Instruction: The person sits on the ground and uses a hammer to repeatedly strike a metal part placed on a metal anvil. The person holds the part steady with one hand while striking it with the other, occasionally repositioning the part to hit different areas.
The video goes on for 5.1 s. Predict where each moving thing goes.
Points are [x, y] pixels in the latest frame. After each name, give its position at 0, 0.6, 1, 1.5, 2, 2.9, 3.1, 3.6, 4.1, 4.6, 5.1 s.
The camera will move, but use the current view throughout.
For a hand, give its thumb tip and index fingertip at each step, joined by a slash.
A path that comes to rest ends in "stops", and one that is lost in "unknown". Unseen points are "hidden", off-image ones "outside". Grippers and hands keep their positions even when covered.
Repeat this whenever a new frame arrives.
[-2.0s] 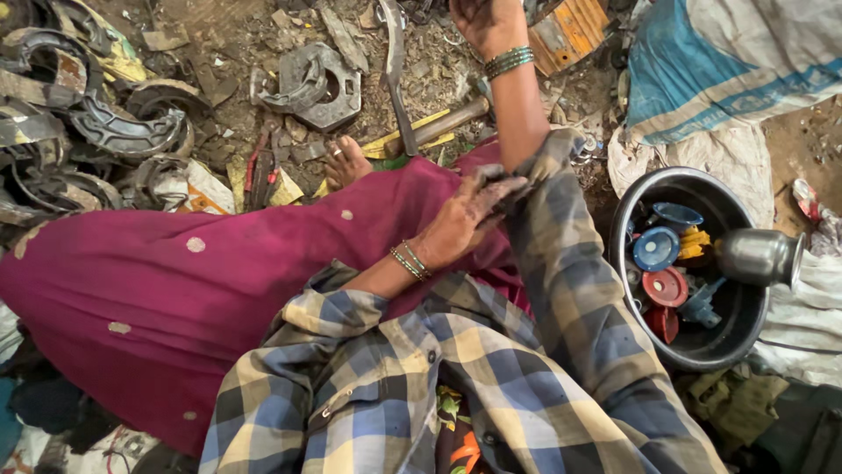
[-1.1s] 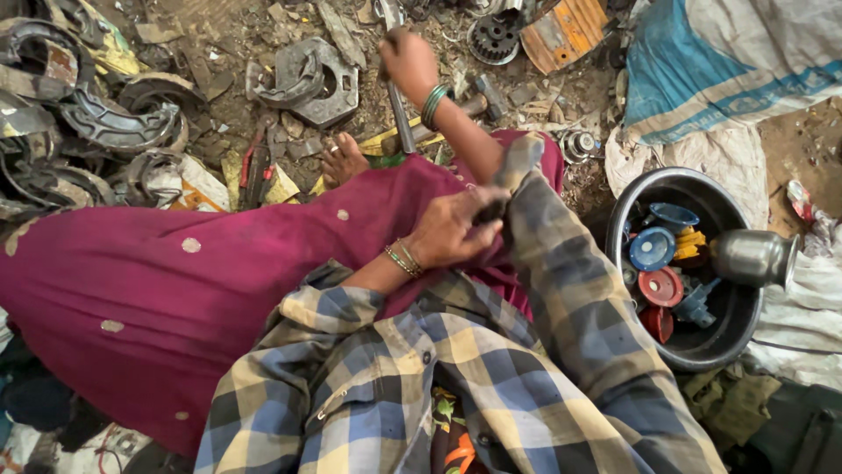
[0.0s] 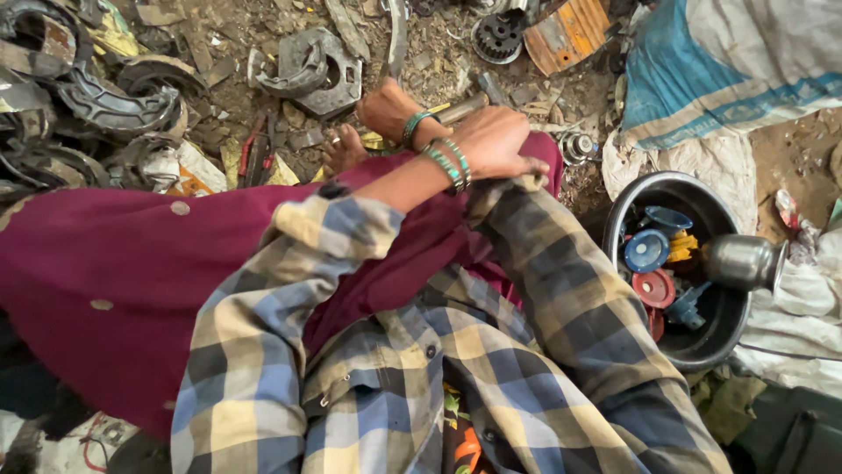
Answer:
long curved steel chopping blade: [395, 66] [396, 75] [397, 66] [404, 72] [405, 70] [403, 82] [404, 83] [404, 77] [410, 50] [478, 2] [424, 31]
left hand: [540, 171]/[499, 148] [552, 201]/[555, 197] [546, 226]/[567, 207] [528, 255]/[532, 252] [418, 139]/[417, 135] [331, 98]/[313, 83] [332, 82]/[312, 63] [327, 92]/[307, 66] [321, 83]/[314, 62] [327, 82]/[319, 61] [330, 77]/[326, 71]
right hand: [352, 98]/[359, 82] [367, 102]/[375, 82] [381, 80]/[396, 68] [394, 93]/[406, 87] [400, 90]/[399, 103] [389, 116]/[397, 121] [391, 115]/[399, 122] [394, 111]/[395, 112] [397, 132]/[408, 109] [416, 111]/[430, 85] [413, 105]/[426, 77]

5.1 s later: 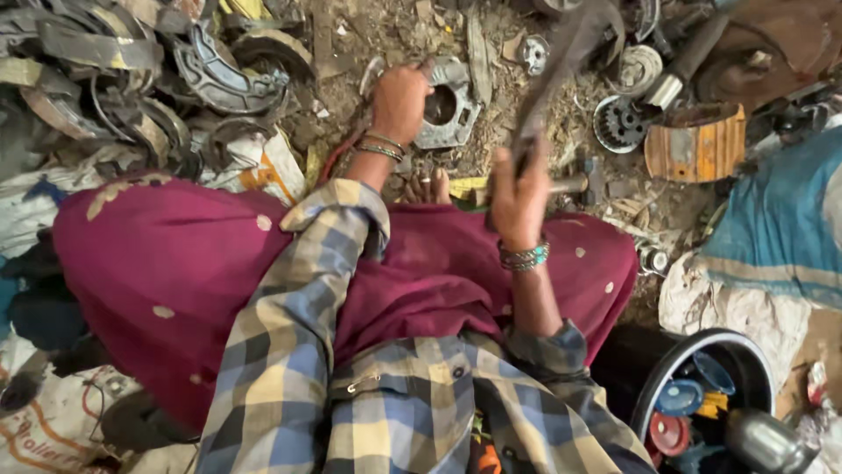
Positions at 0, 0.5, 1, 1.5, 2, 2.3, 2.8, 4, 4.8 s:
long curved steel chopping blade: [550, 86] [531, 92] [482, 93] [483, 87] [714, 157] [547, 68] [507, 104] [489, 84] [692, 45]
left hand: [429, 81]/[427, 72] [429, 83]/[422, 89] [432, 79]/[426, 83] [435, 79]/[427, 85] [441, 81]/[435, 82] [445, 82]/[441, 82] [438, 80]/[432, 87] [437, 81]/[433, 86] [441, 87]/[439, 82]
right hand: [506, 154]/[530, 129] [501, 153]/[522, 140] [476, 149]/[490, 135] [487, 139]/[506, 126] [554, 124]/[584, 107] [515, 127]/[537, 113] [492, 156]/[519, 130] [488, 152]/[504, 143] [595, 115]/[617, 98]

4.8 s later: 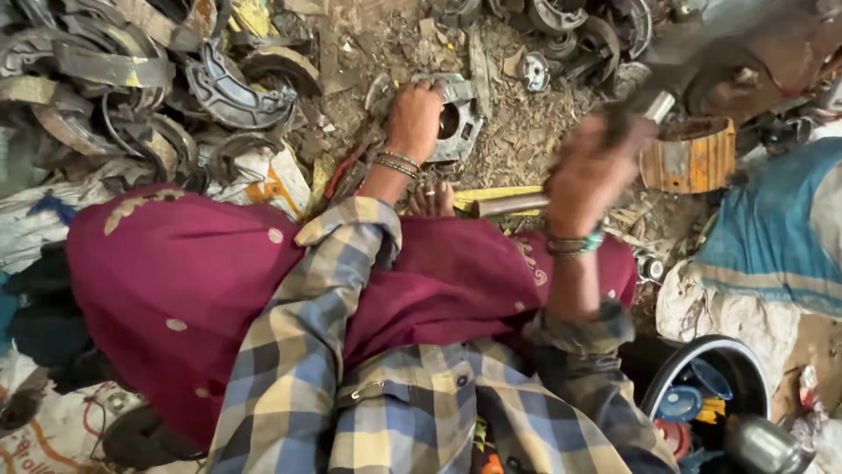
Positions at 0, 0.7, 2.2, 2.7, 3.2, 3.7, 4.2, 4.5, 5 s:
long curved steel chopping blade: [684, 63] [760, 146] [478, 96] [512, 89] [706, 145] [747, 122] [643, 68] [494, 96] [676, 91]
right hand: [592, 129]/[613, 113] [636, 125]/[649, 112] [476, 155]/[495, 135] [510, 141]/[525, 131] [561, 128]/[581, 118] [620, 131]/[643, 116] [572, 123]/[598, 113] [504, 147]/[510, 144] [552, 130]/[573, 120]

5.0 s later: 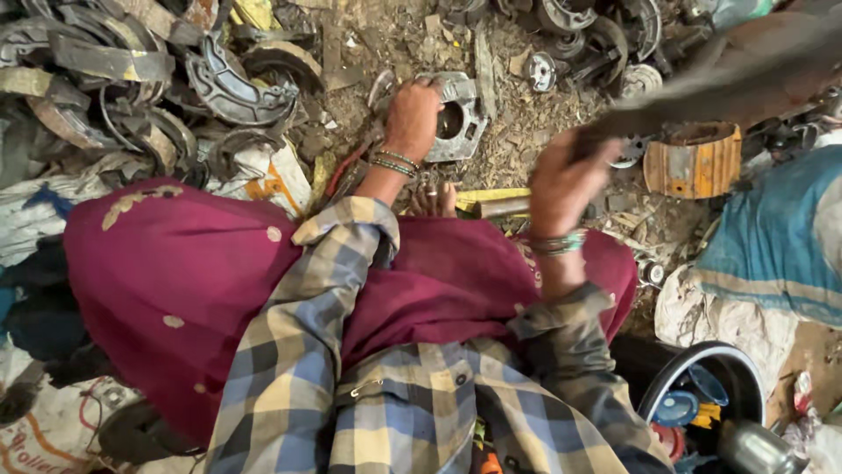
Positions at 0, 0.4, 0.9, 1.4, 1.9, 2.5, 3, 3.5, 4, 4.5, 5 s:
long curved steel chopping blade: [684, 95] [575, 87] [554, 94] [501, 108] [493, 101] [496, 93] [672, 109] [539, 129] [524, 129] stops
curved grey metal brake shoe: [418, 87] [417, 84] [422, 88] [422, 82] [421, 84] [422, 85] [422, 86] [415, 87] [415, 58] [388, 63] [402, 62]
left hand: [443, 91]/[438, 93] [438, 91]/[434, 91] [439, 97]/[436, 100] [442, 89]/[439, 93] [441, 86]/[435, 90] [437, 96]/[437, 89] [441, 99]/[444, 88] [447, 111]/[441, 71] [432, 68]/[423, 44] [382, 50]/[393, 51] [413, 56]/[400, 37]
right hand: [557, 131]/[579, 121] [539, 159]/[560, 142] [520, 160]/[540, 146] [491, 160]/[506, 151] [500, 153]/[514, 140] [503, 153]/[521, 135] [533, 144]/[555, 131] [511, 171]/[516, 168] [496, 163]/[500, 170] stops

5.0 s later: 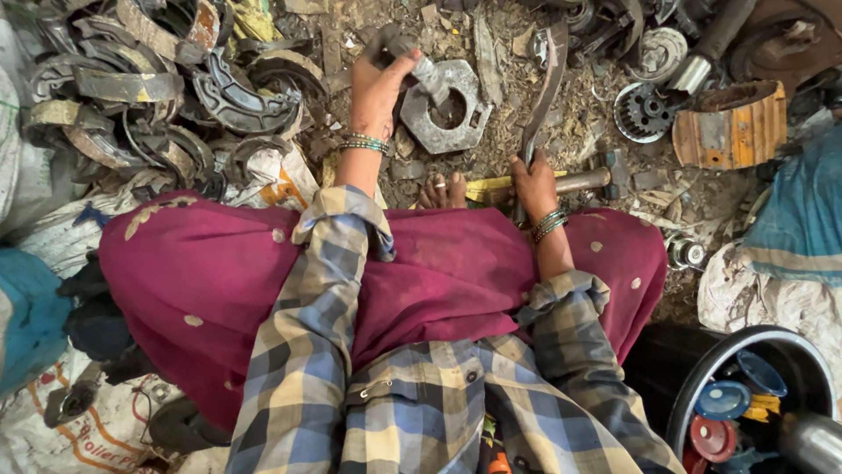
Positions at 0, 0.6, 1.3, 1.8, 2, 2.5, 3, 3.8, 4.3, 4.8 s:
long curved steel chopping blade: [539, 113] [542, 109] [582, 76] [535, 73] [752, 114] [754, 106] [714, 46] [698, 98] [770, 90] [731, 30]
curved grey metal brake shoe: [408, 58] [413, 66] [427, 70] [431, 73] [433, 72] [433, 73] [432, 72] [431, 73] stops
left hand: [418, 50]/[405, 33] [423, 43]/[414, 68] [438, 46]/[428, 70] [451, 47]/[437, 71] [453, 48]/[440, 73] [455, 49]/[441, 74] [452, 53]/[441, 71] [445, 49]/[436, 73] stops
right hand: [511, 152]/[521, 154] [515, 165]/[535, 141] [528, 177]/[543, 152] [515, 156]/[529, 143] [561, 145]/[574, 126] [597, 149]/[605, 130] [585, 142]/[597, 123] [574, 151]/[566, 136] [592, 140]/[605, 121] [576, 127]/[591, 114]

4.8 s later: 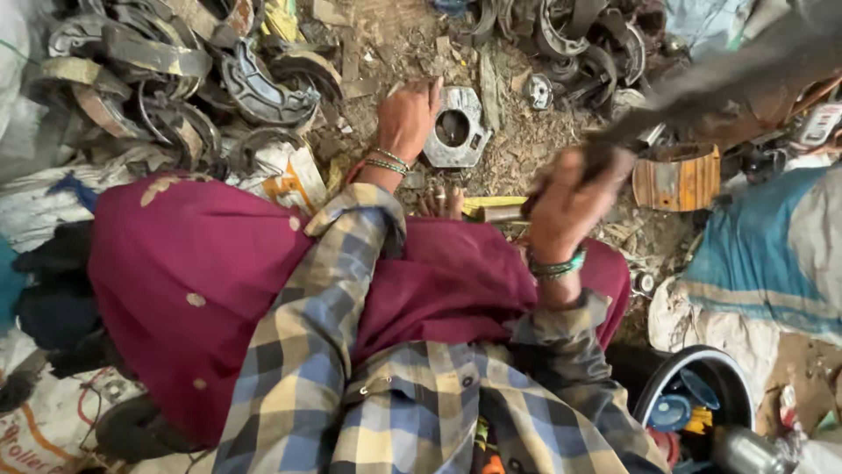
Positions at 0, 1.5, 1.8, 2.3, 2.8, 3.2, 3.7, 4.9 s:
long curved steel chopping blade: [691, 95] [480, 119] [701, 131] [611, 94] [525, 108] [496, 120] [645, 96] [469, 114]
left hand: [446, 78]/[427, 98] [441, 73]/[423, 95] [445, 75]/[425, 96] [451, 82]/[430, 101] [440, 75]/[419, 108] [448, 79]/[426, 104] [445, 76]/[420, 105] [435, 62]/[427, 105]
right hand: [562, 159]/[574, 150] [470, 180]/[484, 163] [573, 165]/[585, 151] [544, 162]/[564, 148] [503, 177]/[515, 164] [490, 167]/[514, 152] [546, 159]/[558, 151] [475, 186]/[495, 165]

